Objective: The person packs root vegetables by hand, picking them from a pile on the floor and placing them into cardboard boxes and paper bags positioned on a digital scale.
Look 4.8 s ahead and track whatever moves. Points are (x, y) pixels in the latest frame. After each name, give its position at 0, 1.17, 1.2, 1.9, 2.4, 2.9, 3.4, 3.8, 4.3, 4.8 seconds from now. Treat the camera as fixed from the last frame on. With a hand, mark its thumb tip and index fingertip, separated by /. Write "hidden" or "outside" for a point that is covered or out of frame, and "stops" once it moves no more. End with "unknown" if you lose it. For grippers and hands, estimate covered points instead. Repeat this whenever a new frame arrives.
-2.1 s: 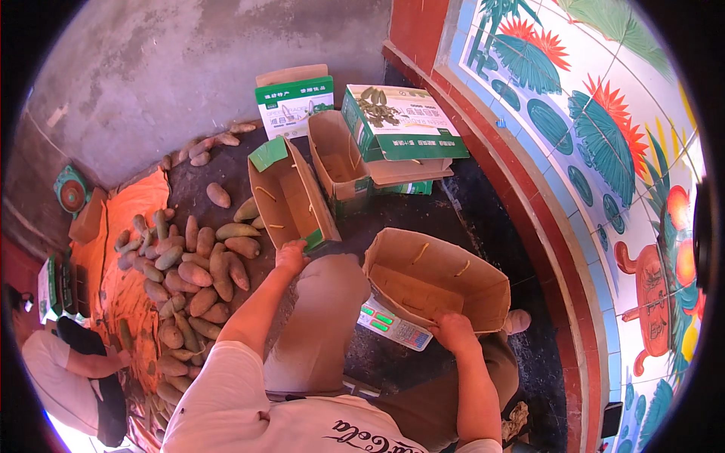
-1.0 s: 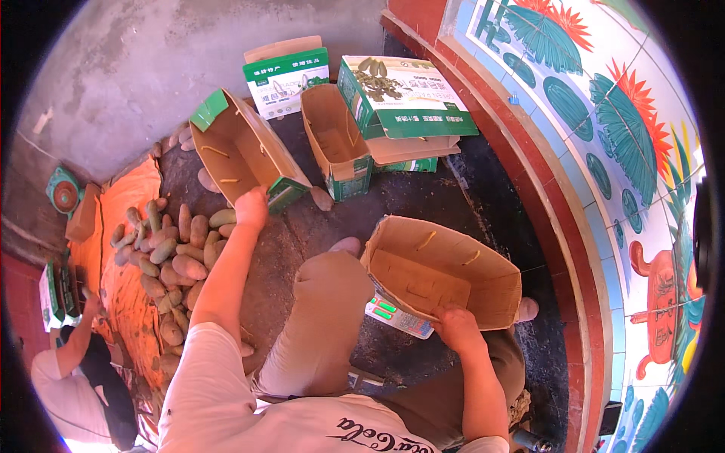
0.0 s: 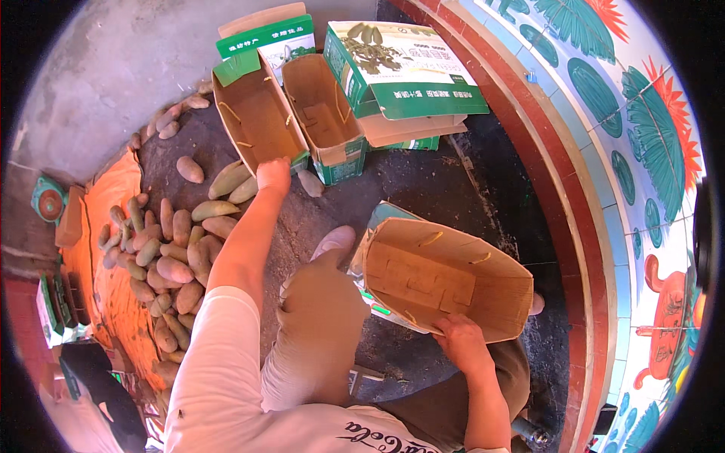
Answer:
open cardboard box with green flaps: (259, 117) (252, 147) (255, 145) (277, 142) (280, 151) stops
short brownish radish: (309, 182) (309, 182) (309, 182) (309, 182) (309, 182) (309, 182) (312, 230) (293, 247) (302, 203) (400, 249)
left hand: (283, 167)/(284, 166) (276, 191)/(274, 182) (277, 187)/(275, 178) (309, 208)/(315, 187) (317, 246)/(325, 232) (315, 238)/(309, 217) (307, 240)/(298, 234) (287, 255)/(286, 259) (287, 233)/(289, 225) (410, 269)/(403, 245)
right hand: (440, 338)/(441, 328) (440, 334)/(441, 324) (440, 334)/(441, 324) (440, 336)/(440, 324) (442, 339)/(441, 326) (446, 344)/(439, 327) (442, 345)/(436, 328) (438, 338)/(439, 327) (435, 321)/(432, 317) (436, 313)/(431, 308)

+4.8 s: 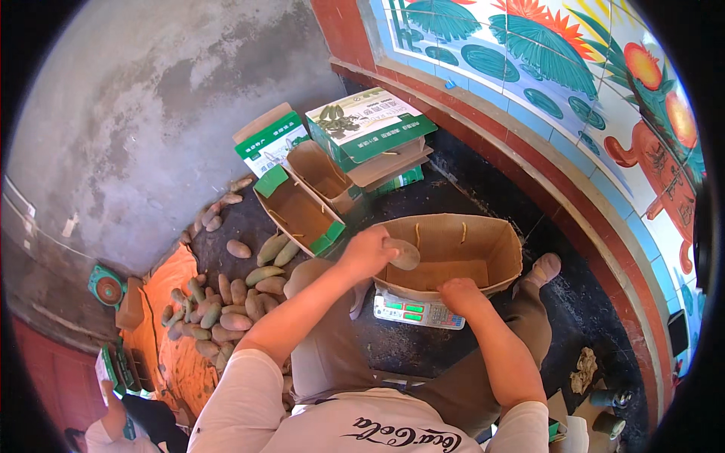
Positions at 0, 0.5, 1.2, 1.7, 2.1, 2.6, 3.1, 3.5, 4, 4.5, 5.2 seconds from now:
short brownish radish: (401, 254) (434, 266) stops
long brownish-green radish: (255, 306) (255, 306) (255, 306) (255, 306) (255, 306) (257, 312) (259, 310) (260, 310) hidden hidden (323, 232)
left hand: (397, 252)/(387, 239) (387, 248)/(387, 230) (294, 335)/(291, 333) (306, 366)/(302, 364) (287, 334)/(282, 325) (271, 318)/(258, 304) (269, 316)/(259, 299) (271, 316)/(270, 308) (290, 349)/(285, 330) (302, 348)/(283, 340) (319, 235)/(300, 216)
right hand: (448, 295)/(445, 294) (449, 293)/(445, 292) (451, 300)/(457, 293) (459, 301)/(462, 293) (455, 300)/(456, 290) (458, 300)/(460, 287) (463, 303)/(465, 289) (461, 303)/(462, 288) (456, 301)/(459, 291) (448, 304)/(456, 298) (442, 302)/(448, 294)

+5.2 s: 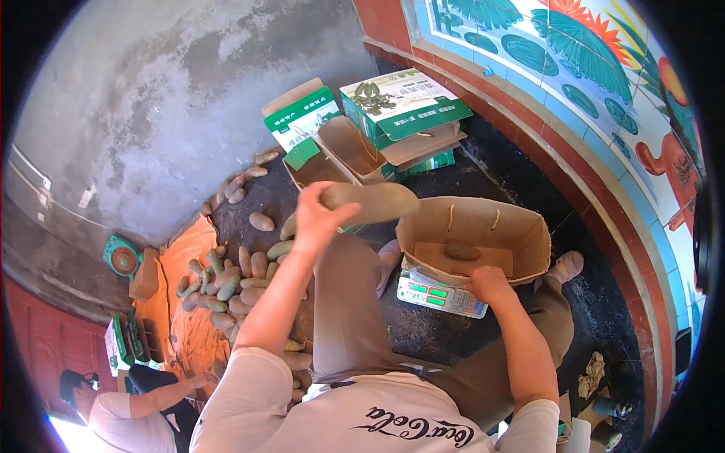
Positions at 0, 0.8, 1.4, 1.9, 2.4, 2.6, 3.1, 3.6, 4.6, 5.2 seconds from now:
long brownish-green radish: (365, 204) (461, 251) hidden hidden hidden hidden hidden hidden hidden (464, 268)
long green radish with pointed tip: (320, 387) (320, 387) (320, 387) (320, 387) (320, 387) (320, 387) hidden hidden hidden (351, 204)
left hand: (356, 208)/(337, 188) (465, 248)/(470, 220) (322, 320)/(320, 314) (327, 395)/(323, 385) (324, 373)/(319, 359) (328, 374)/(326, 360) (346, 396)/(350, 386) (349, 394)/(350, 389) (318, 339)/(314, 327) (325, 216)/(312, 204)

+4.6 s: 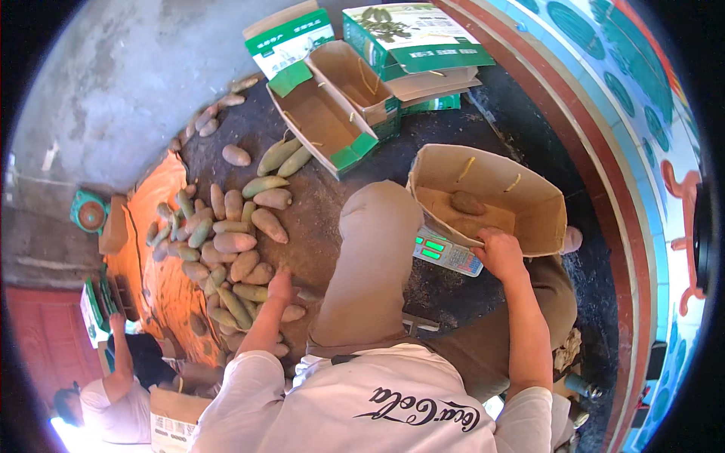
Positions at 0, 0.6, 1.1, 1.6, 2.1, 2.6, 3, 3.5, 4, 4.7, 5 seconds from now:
open brown cardboard box with yellow handles: (487, 202) (486, 200) (490, 202) (487, 199) (487, 200) (479, 196) (461, 193) stops
long green radish with pointed tip: hidden (359, 142) (483, 194) (482, 209) stops
left hand: (299, 290)/(294, 276) (325, 155)/(307, 138) (475, 182)/(469, 163) (318, 182)/(318, 175) (312, 308)/(309, 307) (305, 329)/(297, 313) (300, 334)/(302, 319) (302, 325)/(301, 308) (301, 324)/(300, 312) (304, 323)/(304, 316) (300, 330)/(302, 324)
right hand: (477, 251)/(484, 242) (473, 249)/(479, 240) (475, 248)/(478, 240) (476, 245)/(481, 239) (480, 247)/(483, 236) (478, 232)/(479, 218) (421, 326)/(396, 346) (346, 317)/(318, 321) (314, 329)/(296, 331) (327, 354)/(300, 350) (430, 306)/(422, 308)

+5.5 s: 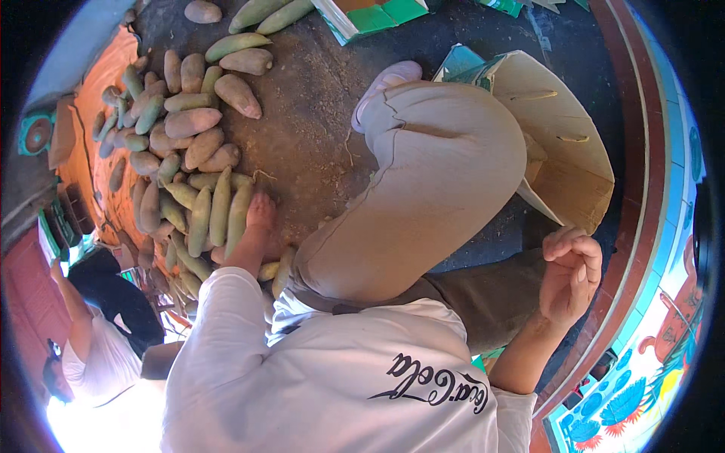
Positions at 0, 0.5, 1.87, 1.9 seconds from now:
slender green radish: (238, 219) (259, 222) (310, 182) (309, 179)
left hand: (275, 216)/(279, 200) (263, 223)/(258, 190) (310, 174)/(294, 150) (309, 172)/(293, 149)
right hand: (586, 276)/(575, 243) (582, 249)/(578, 224) (546, 201)/(548, 193) (542, 199)/(545, 192)

